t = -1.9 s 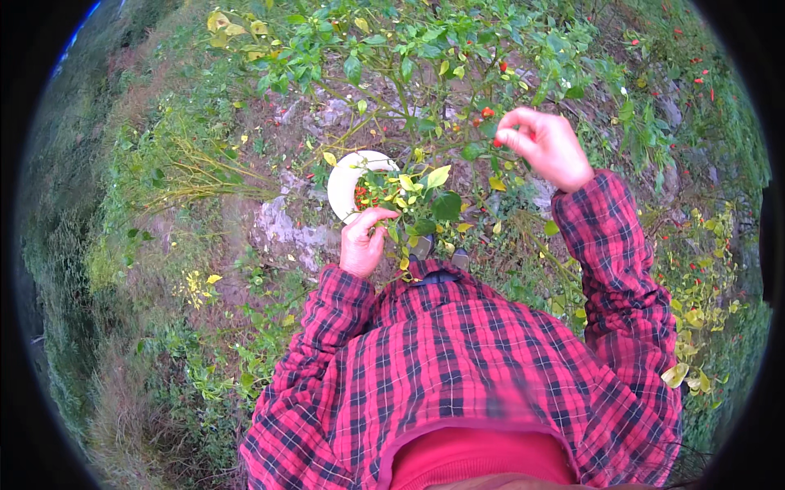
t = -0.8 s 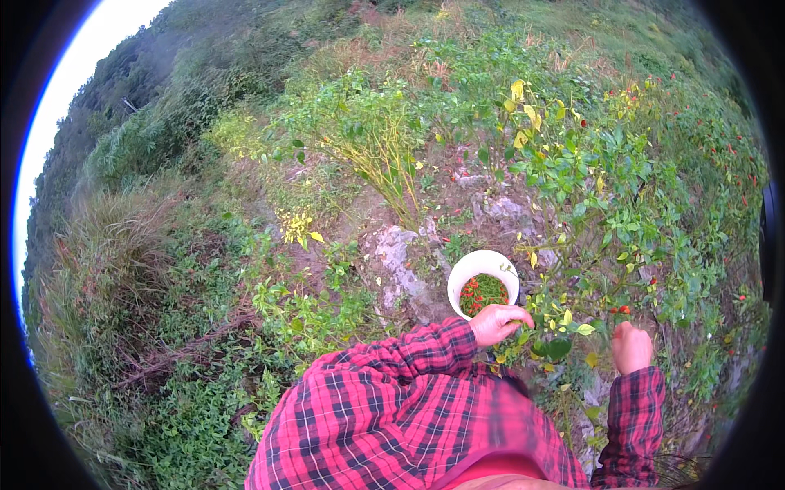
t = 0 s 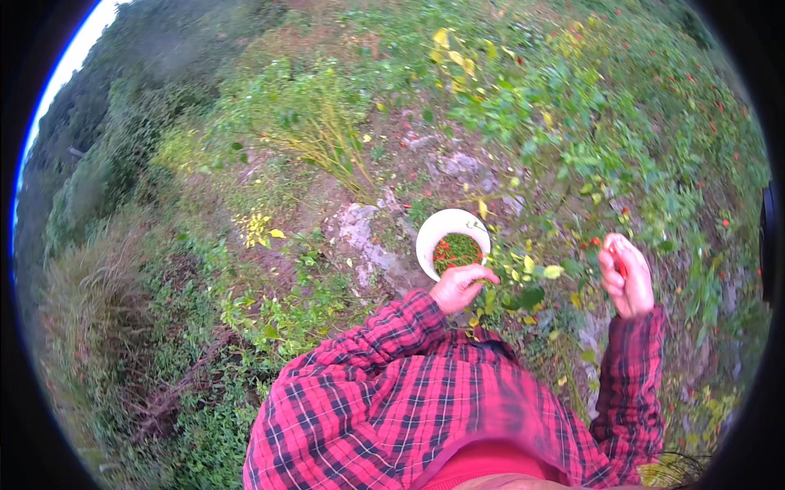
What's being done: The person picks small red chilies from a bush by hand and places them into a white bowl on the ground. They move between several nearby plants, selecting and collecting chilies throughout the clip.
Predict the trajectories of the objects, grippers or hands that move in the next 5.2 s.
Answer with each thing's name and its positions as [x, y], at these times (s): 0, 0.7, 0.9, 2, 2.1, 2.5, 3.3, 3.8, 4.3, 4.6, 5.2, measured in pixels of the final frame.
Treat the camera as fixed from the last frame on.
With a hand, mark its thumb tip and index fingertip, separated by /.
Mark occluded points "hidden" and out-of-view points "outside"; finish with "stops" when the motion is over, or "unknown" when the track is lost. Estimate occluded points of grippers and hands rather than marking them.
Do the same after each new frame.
handful of small red chilies: [618, 262] hidden hidden [621, 250] [617, 245] [620, 246] [626, 246] [615, 241] [624, 248] [629, 252] [639, 260]
leafy chili branch: [520, 279] [504, 292] [506, 296] [517, 284] [511, 284] [508, 287] [516, 290] [497, 296] [502, 301] [509, 303] [500, 308]
left hand: [475, 285]/[492, 281] [470, 286]/[478, 282] [471, 289]/[481, 284] [474, 286]/[491, 283] [472, 285]/[489, 281] [471, 287]/[484, 283] [476, 287]/[489, 285] [464, 290]/[476, 288] [471, 292]/[484, 290] stops
right hand: [617, 243]/[608, 249] [614, 219]/[610, 222] [596, 258]/[610, 251] [621, 224]/[617, 228] [617, 226]/[615, 231] [596, 248]/[599, 249] [629, 215]/[622, 232] [608, 224]/[600, 218] [567, 266]/[571, 257] [571, 254]/[579, 259] [654, 242]/[644, 238]

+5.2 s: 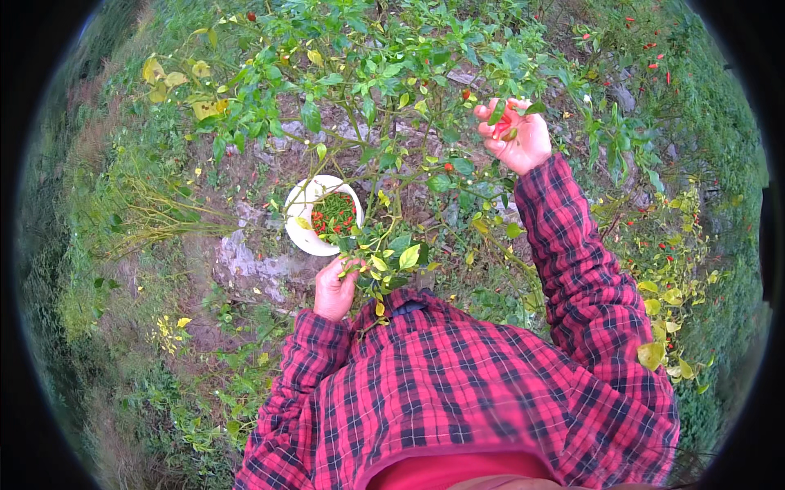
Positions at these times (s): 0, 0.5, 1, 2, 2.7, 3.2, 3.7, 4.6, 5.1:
handful of small red chilies: [502, 127] [493, 118] [482, 107] hidden [522, 115] [549, 179] [534, 189] [435, 122] [409, 94]
leafy chili branch: [388, 261] [385, 259] [388, 259] [410, 268] [378, 249] [352, 240] [356, 242] [377, 256] [381, 252]
left hand: [353, 272]/[359, 262] [350, 275]/[358, 264] [354, 274]/[360, 263] [363, 278]/[374, 271] [342, 270]/[352, 260] [329, 264]/[330, 260] [333, 263]/[334, 256] [349, 275]/[355, 262] [352, 277]/[360, 265]
right hand: [510, 99]/[495, 103] [455, 91]/[460, 84] [485, 71]/[482, 95] [461, 173]/[471, 167] [514, 82]/[491, 95] [561, 154]/[542, 149] [535, 171]/[528, 167] [427, 101]/[419, 99] [408, 71]/[408, 83]

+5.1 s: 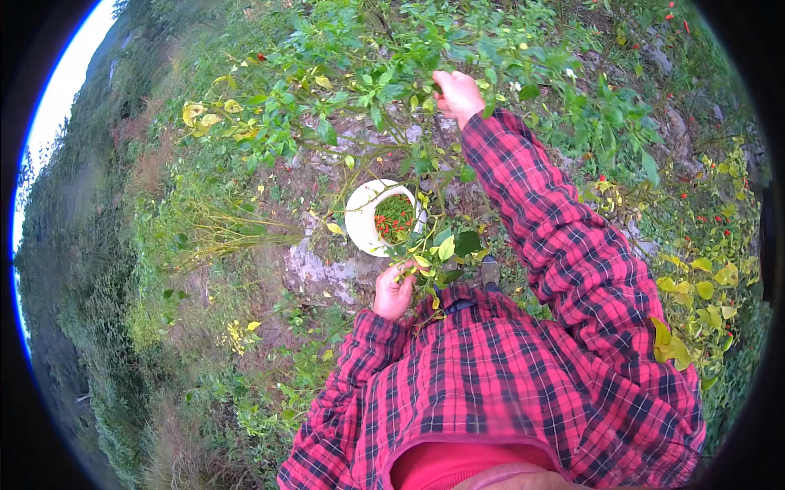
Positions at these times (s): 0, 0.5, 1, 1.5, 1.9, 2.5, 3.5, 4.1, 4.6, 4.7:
handful of small red chilies: [439, 94] [484, 124] [576, 163] hidden hidden hidden hidden hidden [468, 48] [456, 49]
leafy chili branch: [435, 251] [446, 241] [441, 225] hidden hidden hidden hidden hidden hidden hidden
left hand: [409, 277]/[415, 265] [415, 275]/[424, 264] [415, 267]/[420, 255] [410, 258]/[405, 232] [391, 176]/[384, 135] [436, 232]/[443, 186] [398, 237]/[405, 217] [411, 228]/[422, 213] stops
right hand: [433, 73]/[437, 84] [472, 89]/[454, 102] [575, 131]/[559, 112] [471, 226]/[455, 198] [421, 281]/[394, 267] [532, 143]/[489, 118] [395, 130]/[396, 116] [443, 109]/[442, 116] [455, 27]/[432, 39] [444, 29]/[420, 42]

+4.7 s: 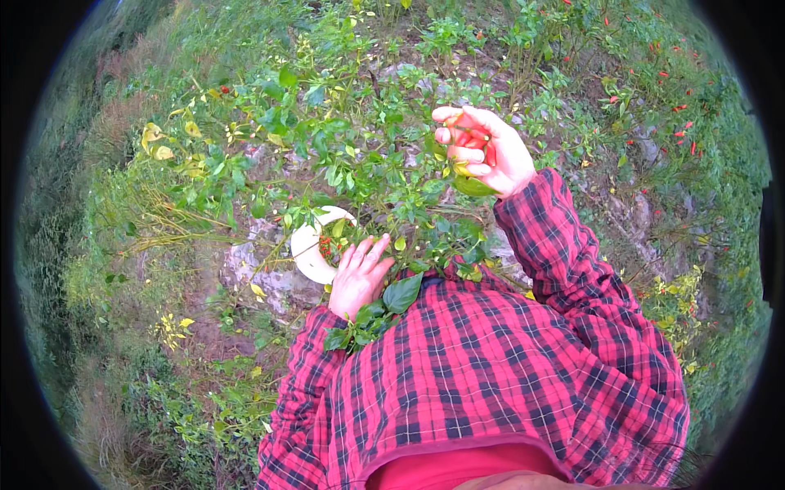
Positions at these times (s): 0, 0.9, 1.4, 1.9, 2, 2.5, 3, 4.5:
handful of small red chilies: [473, 141] [395, 244] [336, 304] [291, 264] hidden hidden hidden hidden
left hand: [380, 279]/[388, 263] [383, 259]/[391, 256] [413, 286]/[418, 275] [429, 295]/[428, 272] [425, 297]/[426, 274] [375, 312]/[373, 292] [341, 309]/[336, 291] [358, 303]/[365, 274]
right hand: [468, 110]/[436, 115] [382, 228]/[372, 234] [318, 301]/[324, 307] [285, 261]/[283, 249] [294, 283]/[290, 274] [506, 166]/[492, 142] [499, 216]/[491, 215] [514, 223]/[510, 224]

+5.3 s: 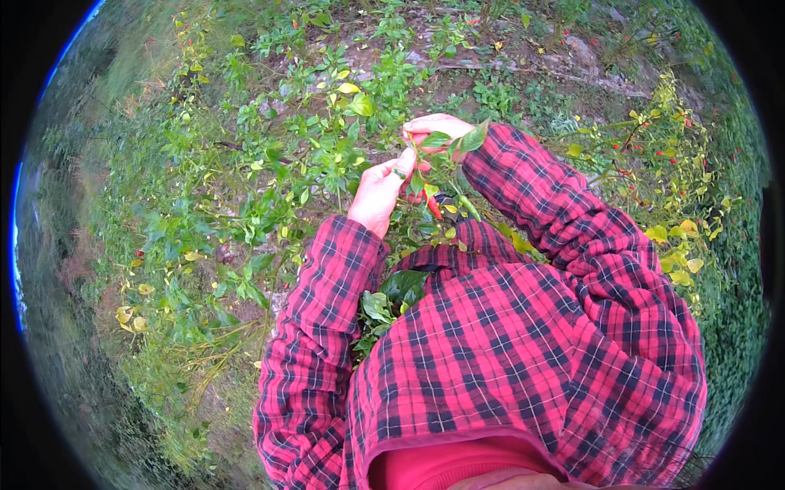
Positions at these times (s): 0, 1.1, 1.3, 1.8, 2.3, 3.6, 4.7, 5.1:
long red chili: [434, 207] [440, 174] [440, 175] [440, 202] [495, 119] hidden hidden hidden
left hand: [410, 152]/[424, 167] [413, 150]/[423, 152] [410, 148]/[420, 150] [424, 160]/[432, 157] [429, 207]/[429, 209] [391, 315]/[388, 302] [376, 303]/[379, 282] [370, 304]/[376, 285]
right hand: [405, 126]/[404, 137] [519, 147]/[516, 172] [470, 172]/[462, 185] [433, 182]/[441, 200] [500, 90]/[493, 107] [459, 83]/[453, 91] [410, 238]/[404, 246] [455, 217]/[440, 204]

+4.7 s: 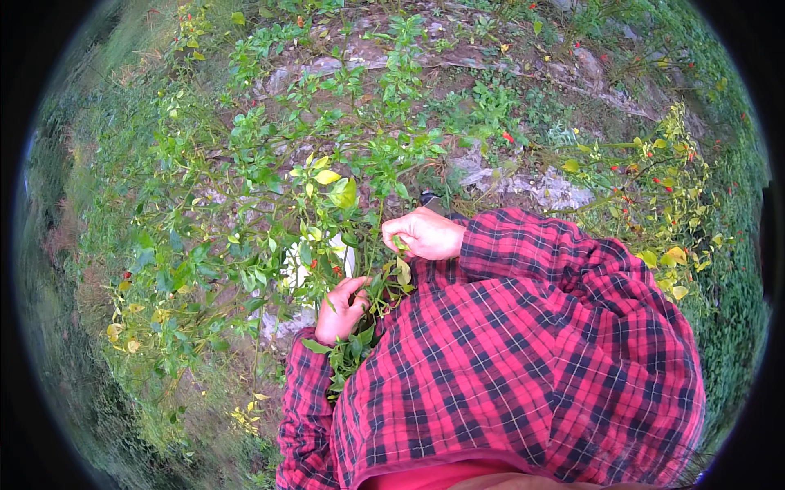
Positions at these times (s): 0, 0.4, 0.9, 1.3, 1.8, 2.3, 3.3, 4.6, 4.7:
long red chili: [508, 137] [508, 137] [508, 137] [433, 159] [452, 170] [430, 179] hidden hidden hidden
left hand: [362, 298]/[367, 278] [356, 298]/[363, 281] [357, 295]/[365, 279] [363, 281]/[365, 243] [428, 161]/[426, 143] [418, 173]/[410, 166] [408, 198]/[410, 189] [429, 248]/[433, 239] [428, 248]/[433, 240]
right hand: [402, 240]/[395, 247] [446, 221]/[433, 207] [454, 134]/[444, 121] [400, 160]/[387, 154] [411, 168]/[402, 162] [441, 175]/[440, 191] [455, 190]/[457, 182] [391, 168]/[390, 160] [390, 166]/[392, 159]

